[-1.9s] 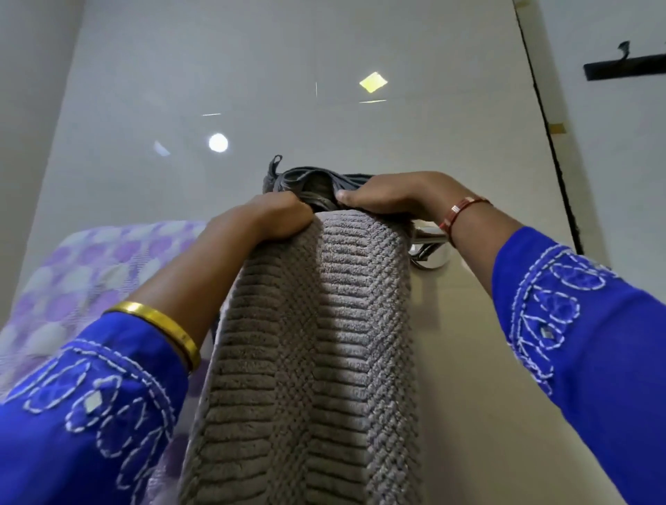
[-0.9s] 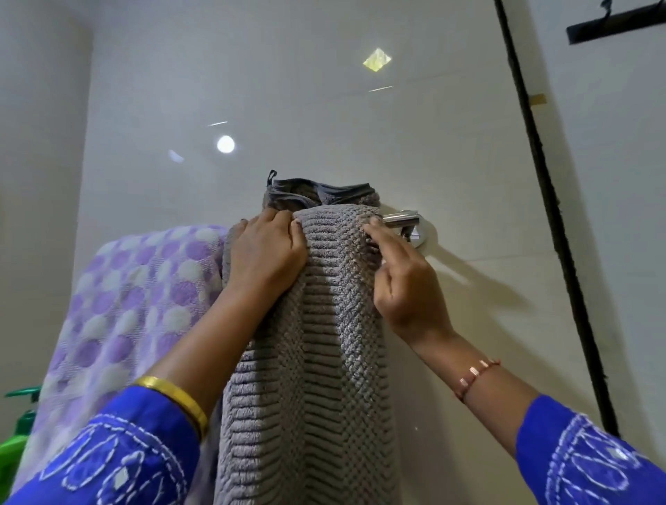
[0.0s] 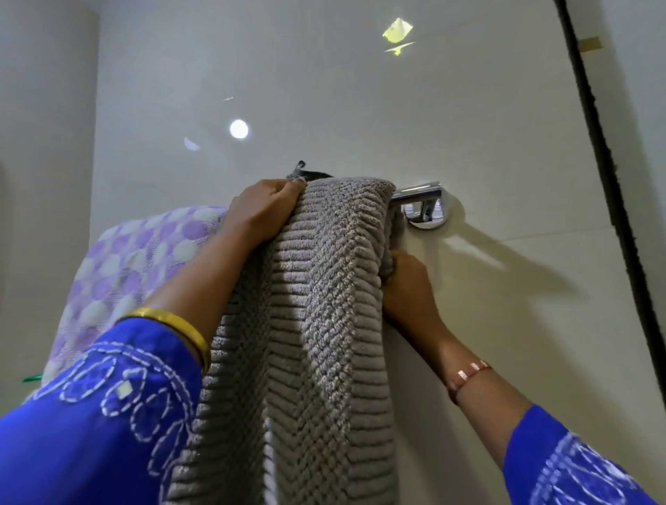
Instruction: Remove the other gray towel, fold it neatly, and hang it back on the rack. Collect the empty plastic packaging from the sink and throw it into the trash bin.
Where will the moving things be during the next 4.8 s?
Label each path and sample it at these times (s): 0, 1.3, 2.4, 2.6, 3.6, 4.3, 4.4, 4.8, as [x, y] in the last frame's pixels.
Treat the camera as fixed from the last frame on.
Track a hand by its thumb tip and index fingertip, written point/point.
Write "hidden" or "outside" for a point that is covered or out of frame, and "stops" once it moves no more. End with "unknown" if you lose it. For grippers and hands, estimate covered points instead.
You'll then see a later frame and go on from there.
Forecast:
gray knitted towel: [297, 344] [309, 360] [321, 372] [315, 391] [330, 423] hidden hidden hidden
left hand: [307, 176]/[305, 198] [283, 209]/[279, 183] [311, 272]/[298, 222] [317, 304]/[300, 253] outside/[296, 472] unknown
right hand: [353, 266]/[371, 288] [362, 168]/[378, 176] [322, 257]/[322, 207] [330, 311]/[322, 259] outside/[330, 494] outside outside unknown

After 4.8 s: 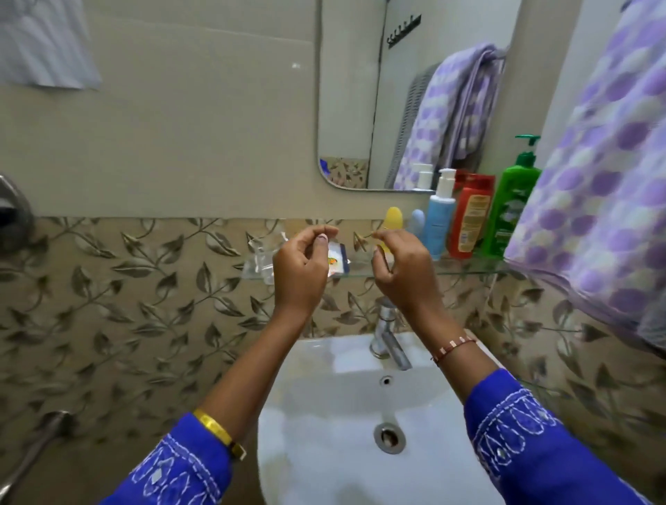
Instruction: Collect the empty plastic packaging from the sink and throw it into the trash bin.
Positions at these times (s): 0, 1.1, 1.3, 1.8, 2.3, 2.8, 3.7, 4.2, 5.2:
clear plastic blister tray: [265, 260] [280, 241] [267, 233] [274, 222] [319, 244] [306, 237] [324, 265] [356, 330] outside
orange printed packet with black edge: [337, 258] [317, 242] [326, 231] [345, 200] [319, 215] [292, 217] [309, 240] [349, 304] outside
flattened orange carton: [313, 272] [313, 272] [313, 272] [313, 272] [313, 272] [313, 272] [368, 250] [379, 321] outside
left hand: [321, 236]/[338, 232] [299, 255]/[294, 244] [279, 244]/[276, 232] [240, 235]/[252, 236] [279, 246]/[283, 249] [271, 250]/[269, 253] [285, 274]/[287, 278] [317, 332]/[324, 335] outside
right hand: [379, 246]/[374, 235] [331, 251]/[329, 249] [344, 241]/[338, 233] [356, 208]/[355, 209] [321, 234]/[322, 227] [341, 234]/[331, 240] [370, 251]/[363, 249] [372, 315]/[363, 307] outside

